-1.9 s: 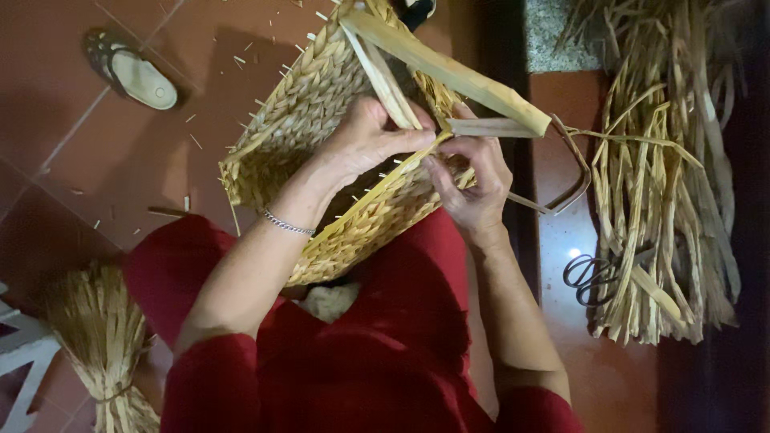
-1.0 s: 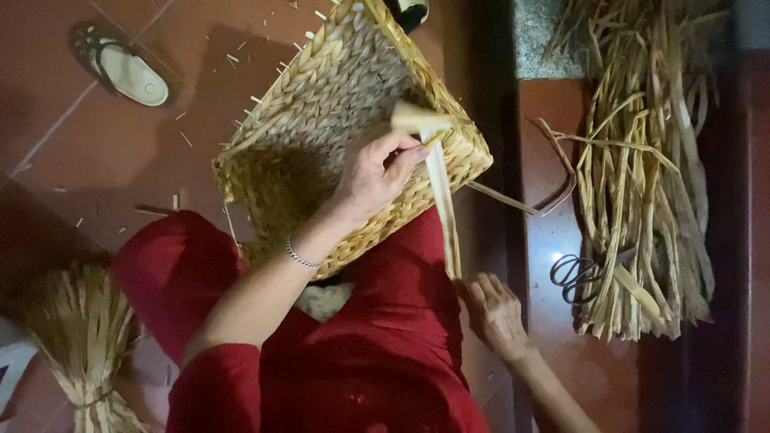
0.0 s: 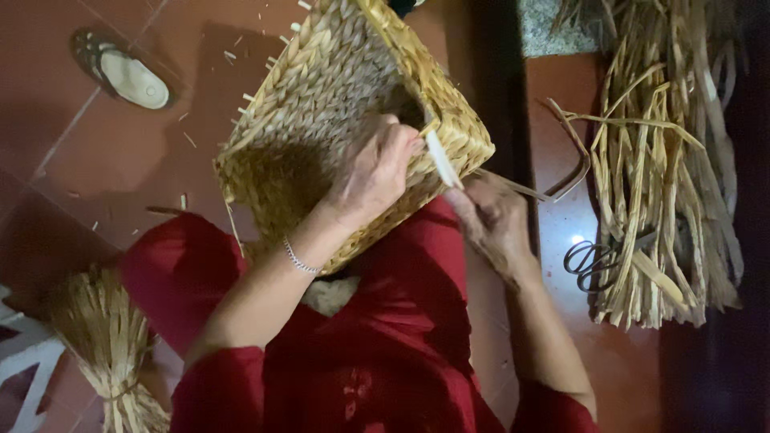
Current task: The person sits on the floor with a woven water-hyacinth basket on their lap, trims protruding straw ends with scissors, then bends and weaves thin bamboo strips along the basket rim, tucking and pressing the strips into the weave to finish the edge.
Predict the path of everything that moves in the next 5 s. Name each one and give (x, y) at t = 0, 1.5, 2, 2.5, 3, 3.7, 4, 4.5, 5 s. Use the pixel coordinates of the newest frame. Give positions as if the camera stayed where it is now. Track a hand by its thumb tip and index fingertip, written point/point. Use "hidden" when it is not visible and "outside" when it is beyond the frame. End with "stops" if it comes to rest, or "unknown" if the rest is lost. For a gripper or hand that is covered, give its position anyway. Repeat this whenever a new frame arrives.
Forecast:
long flat straw weaving strip: (457, 192) (302, 47) (280, 68) (301, 65) (361, 41) (363, 51) (361, 51) (383, 82) (429, 117)
left hand: (417, 142)/(408, 142) outside (204, 52)/outside (318, 69)/(336, 72) (403, 120)/(403, 98) (419, 124)/(418, 104) (413, 126)/(417, 106) (411, 131)/(413, 108) (418, 137)/(411, 134)
right hand: (448, 193)/(465, 208) (423, 137)/(447, 105) (438, 128)/(449, 127) (440, 146)/(439, 137) (428, 146)/(442, 139) (417, 145)/(437, 127) (421, 147)/(439, 129) (448, 154)/(455, 142) (472, 184)/(459, 178)

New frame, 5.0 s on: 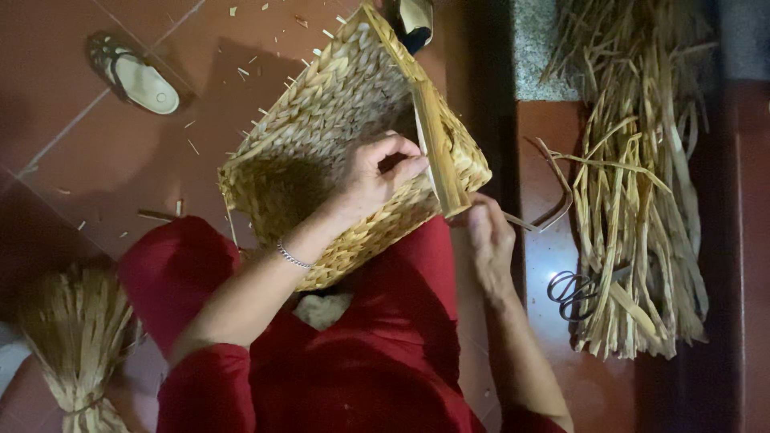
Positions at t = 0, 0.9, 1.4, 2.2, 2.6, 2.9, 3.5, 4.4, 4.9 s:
long flat straw weaving strip: (433, 144) (452, 239) (430, 209) (394, 212) (304, 81) (300, 80) (305, 97) (360, 80) (356, 73)
left hand: (424, 161)/(417, 158) (426, 161)/(417, 164) (419, 155)/(411, 155) (416, 147)/(414, 147) (343, 98)/(349, 97) (277, 52)/(260, 35) (237, 58)/(231, 59) (409, 152)/(407, 143) (414, 155)/(416, 145)
right hand: (469, 209)/(456, 202) (458, 326)/(462, 326) (419, 211)/(419, 211) (452, 174)/(454, 153) (423, 174)/(459, 124) (417, 168)/(458, 127) (422, 168)/(457, 128) (414, 171)/(430, 168) (411, 174)/(430, 164)

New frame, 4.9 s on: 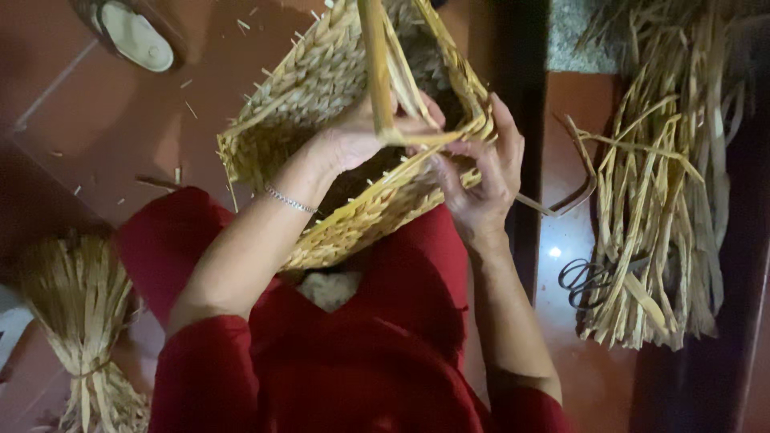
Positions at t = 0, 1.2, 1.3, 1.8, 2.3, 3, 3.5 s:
woven water-hyacinth basket: (349, 130) (354, 132) (354, 132) (360, 132) (364, 133) stops
long flat straw weaving strip: (374, 36) (394, 36) (437, 45) (438, 161) (449, 219) (421, 206) (415, 229)
left hand: (435, 134)/(437, 123) (430, 153)/(427, 127) (428, 155)/(418, 125) (433, 151)/(409, 89) (436, 149)/(437, 131) (430, 152)/(421, 153) (415, 174)/(424, 154)
right hand: (430, 156)/(452, 146) (438, 162)/(454, 158) (439, 176)/(456, 176) (445, 278)/(445, 273) (466, 305)/(473, 297) (411, 214)/(422, 235) (403, 249)/(417, 268)

